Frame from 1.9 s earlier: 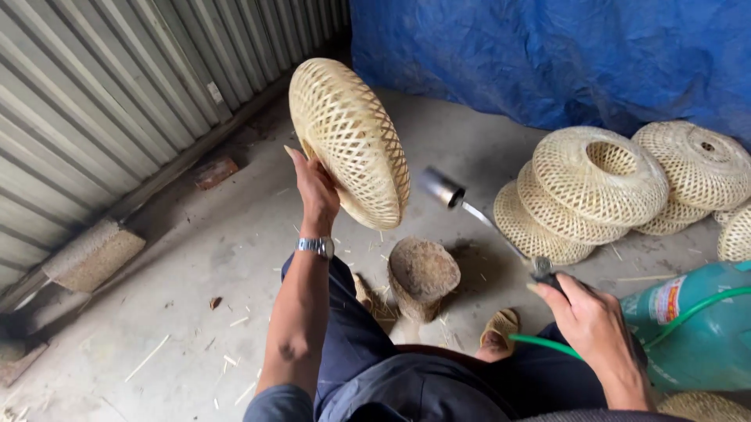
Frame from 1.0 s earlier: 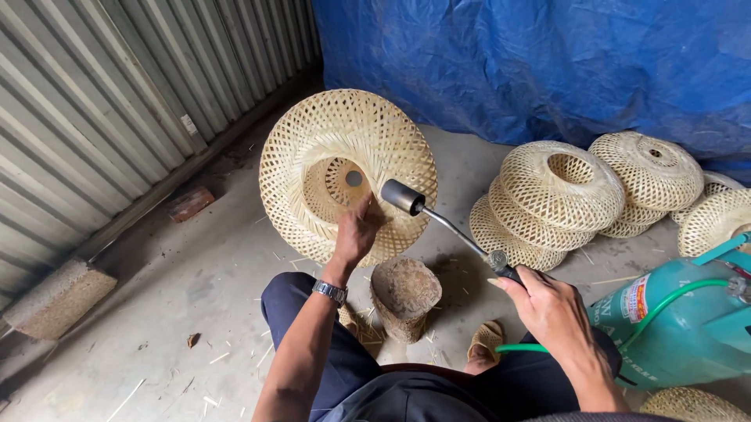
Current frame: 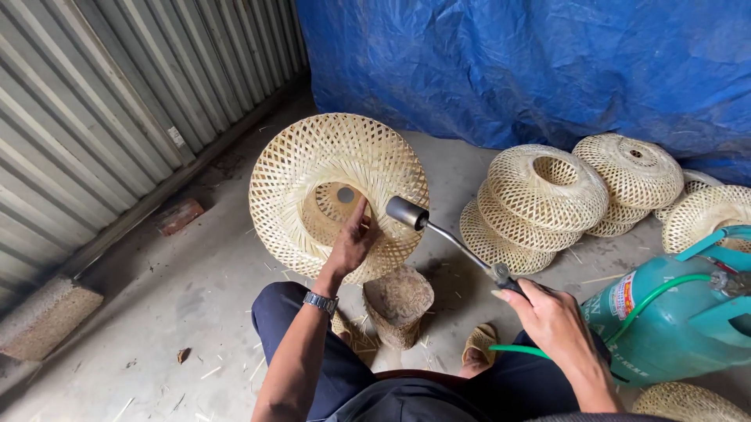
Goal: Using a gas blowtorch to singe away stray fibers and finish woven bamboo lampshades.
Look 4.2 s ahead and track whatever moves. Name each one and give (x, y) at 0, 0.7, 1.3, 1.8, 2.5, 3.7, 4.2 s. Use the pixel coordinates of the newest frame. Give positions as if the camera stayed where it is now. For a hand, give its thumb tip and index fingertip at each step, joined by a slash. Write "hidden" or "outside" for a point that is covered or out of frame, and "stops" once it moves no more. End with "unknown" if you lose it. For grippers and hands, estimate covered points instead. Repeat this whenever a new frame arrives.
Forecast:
woven bamboo lampshade: (339, 197) (346, 196) (348, 179) (351, 185) (351, 184) (343, 173) (344, 203)
gas blowtorch with green hose: (462, 247) (484, 265) (478, 260) (470, 260) (469, 252) (482, 265) (466, 280)
left hand: (378, 232)/(363, 192) (300, 187)/(317, 181) (300, 187)/(320, 191) (297, 180)/(327, 192) (306, 193)/(330, 193) (282, 179)/(316, 173) (297, 188)/(321, 197)
right hand: (510, 292)/(512, 285) (535, 304)/(546, 318) (529, 306)/(528, 306) (523, 304)/(523, 298) (519, 304)/(521, 295) (527, 310)/(527, 308) (521, 318)/(521, 319)

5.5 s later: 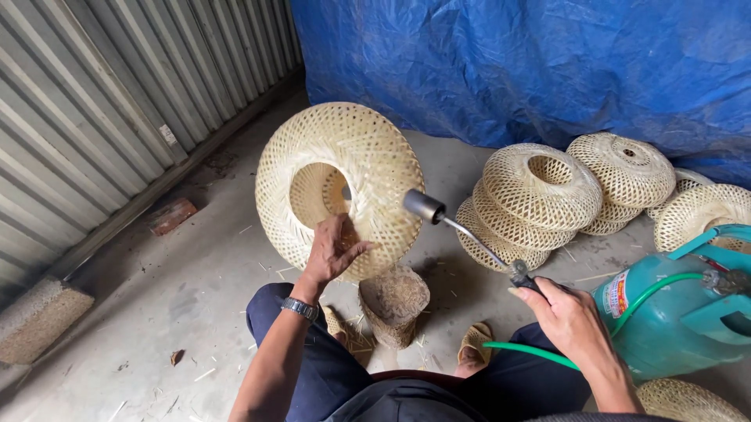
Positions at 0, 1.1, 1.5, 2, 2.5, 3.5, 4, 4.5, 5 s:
woven bamboo lampshade: (340, 190) (365, 234) (360, 247) (354, 269) (343, 250) (344, 222) (328, 203) (336, 201) (333, 197)
gas blowtorch with green hose: (481, 244) (508, 234) (524, 204) (565, 201) (561, 206) (514, 212) (514, 260) (487, 240) (472, 250)
left hand: (371, 244)/(350, 225) (325, 213)/(331, 202) (315, 223)/(335, 212) (308, 250)/(328, 248) (305, 250)/(325, 246) (281, 288)/(304, 277) (291, 242)/(312, 229) (295, 223)/(314, 208) (289, 216)/(301, 201)
right hand: (523, 293)/(526, 287) (556, 280)/(557, 279) (580, 243)/(594, 262) (619, 224)/(649, 255) (614, 229)/(645, 260) (561, 242)/(589, 265) (566, 278)/(590, 290) (540, 267)/(561, 277) (531, 285)/(549, 282)

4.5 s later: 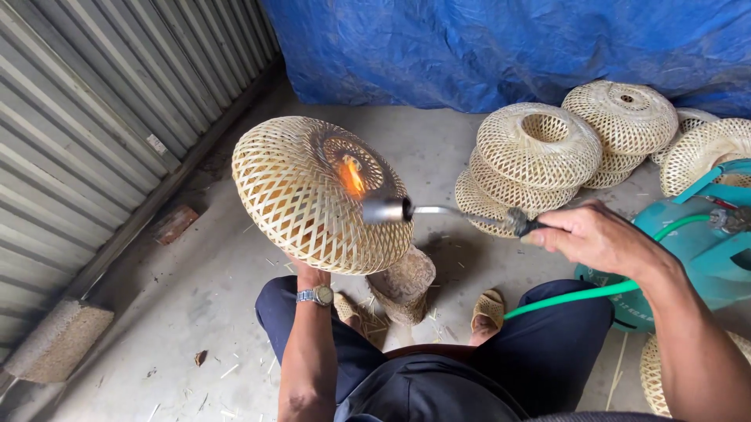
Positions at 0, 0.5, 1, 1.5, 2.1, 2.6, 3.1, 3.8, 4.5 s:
woven bamboo lampshade: (323, 195) (318, 191) (298, 186) (291, 179) (301, 179) (310, 188) (324, 195) (353, 213) (323, 199)
gas blowtorch with green hose: (474, 217) (458, 229) (447, 236) (449, 217) (467, 218) (468, 222) (478, 227) (484, 159) (510, 195)
left hand: (285, 222)/(302, 204) (276, 215)/(287, 199) (253, 207)/(266, 190) (261, 204)/(253, 186) (254, 207)/(269, 191) (267, 215)/(286, 202) (282, 218)/(304, 206) (303, 213)/(319, 210) (284, 210)/(307, 196)
right hand: (530, 239)/(552, 246) (520, 259)/(539, 254) (506, 272)/(521, 262) (510, 262)/(527, 257) (524, 253)/(523, 251) (521, 243)/(528, 241) (538, 245)/(556, 257) (551, 187)/(572, 204) (555, 211)/(581, 233)

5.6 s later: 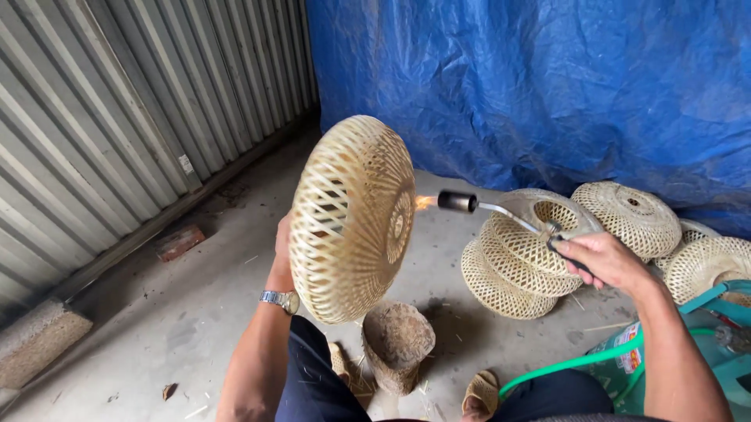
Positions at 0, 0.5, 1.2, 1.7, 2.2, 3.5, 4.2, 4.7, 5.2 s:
woven bamboo lampshade: (352, 218) (311, 198) outside outside hidden hidden hidden hidden hidden
gas blowtorch with green hose: (519, 219) (469, 222) (440, 226) (431, 239) (423, 252) (560, 213) (542, 218) (498, 226) (506, 281)
woven bamboo lampshade: (544, 231) (544, 231) (544, 231) (544, 231) (544, 231) (544, 231) (469, 214) (438, 256) (405, 302)
left hand: (299, 203)/(323, 194) (280, 182)/(276, 173) (154, 396)/(118, 387) outside outside/(96, 400) (521, 254)/(530, 220) (452, 281)/(454, 233) unknown
right hand: (557, 245)/(571, 270) (516, 249)/(517, 260) (472, 260)/(477, 261) unknown

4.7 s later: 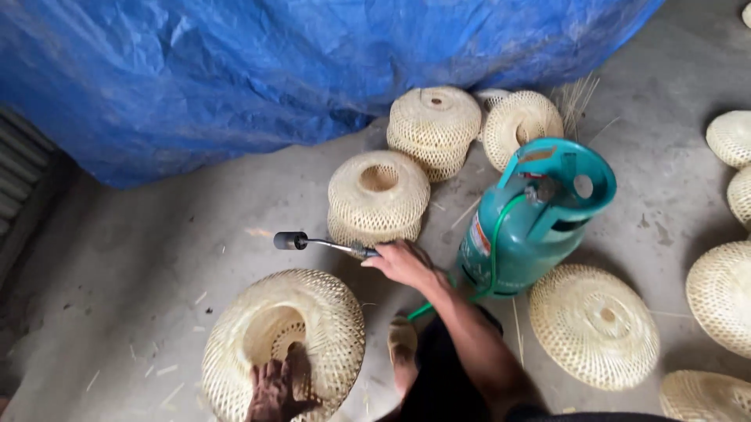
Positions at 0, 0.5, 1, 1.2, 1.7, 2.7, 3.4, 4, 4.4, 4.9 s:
gas blowtorch with green hose: (331, 244) (366, 298) (365, 303) (361, 312) (360, 302) (381, 295) (379, 300) (382, 298) (384, 305) (392, 291)
woven bamboo lampshade: (293, 307) (288, 380) (277, 383) (274, 381) (278, 381) (283, 386) (283, 377) (276, 380) (267, 385) (270, 376)
right hand: (368, 265)/(377, 255) (402, 303)/(423, 290) (400, 310)/(417, 300) (397, 309)/(414, 296) (392, 300)/(408, 288) (408, 304)/(426, 292) (412, 305)/(433, 293) (417, 301)/(437, 290) (420, 306)/(441, 294) (425, 301)/(445, 293)

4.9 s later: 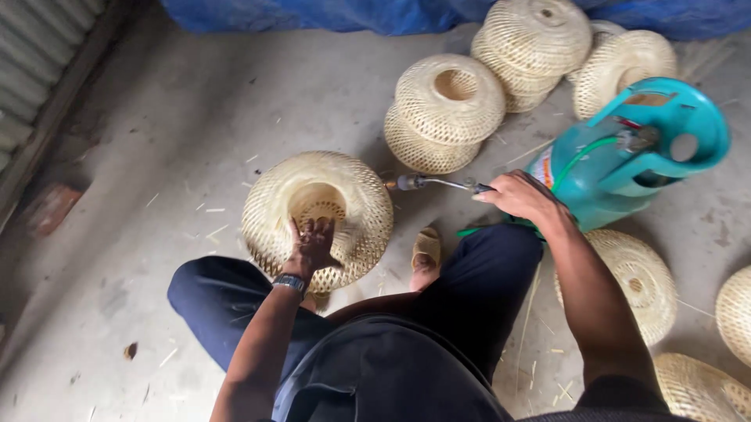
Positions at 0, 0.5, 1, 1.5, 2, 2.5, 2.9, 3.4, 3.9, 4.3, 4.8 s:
gas blowtorch with green hose: (446, 183) (420, 202) (422, 195) (438, 228) (440, 214) (436, 195) (425, 189) (397, 159) (327, 173) (339, 229) (345, 229)
left hand: (346, 268)/(330, 218) (349, 271)/(327, 225) (349, 275)/(324, 230) (343, 273)/(322, 226) (344, 268)/(327, 225) (343, 267)/(330, 222) (345, 270)/(328, 229) (338, 273)/(320, 230) (342, 260)/(319, 227) (327, 254)/(307, 226) (331, 268)/(315, 231)
right hand: (476, 200)/(496, 200) (457, 210)/(478, 207) (452, 207)/(473, 205) (474, 231)/(492, 226) (473, 224)/(490, 222) (464, 211)/(485, 209) (457, 205)/(477, 203) (427, 167)/(443, 166) (358, 186)/(378, 192) (369, 252)/(379, 253) (369, 259)/(380, 250)

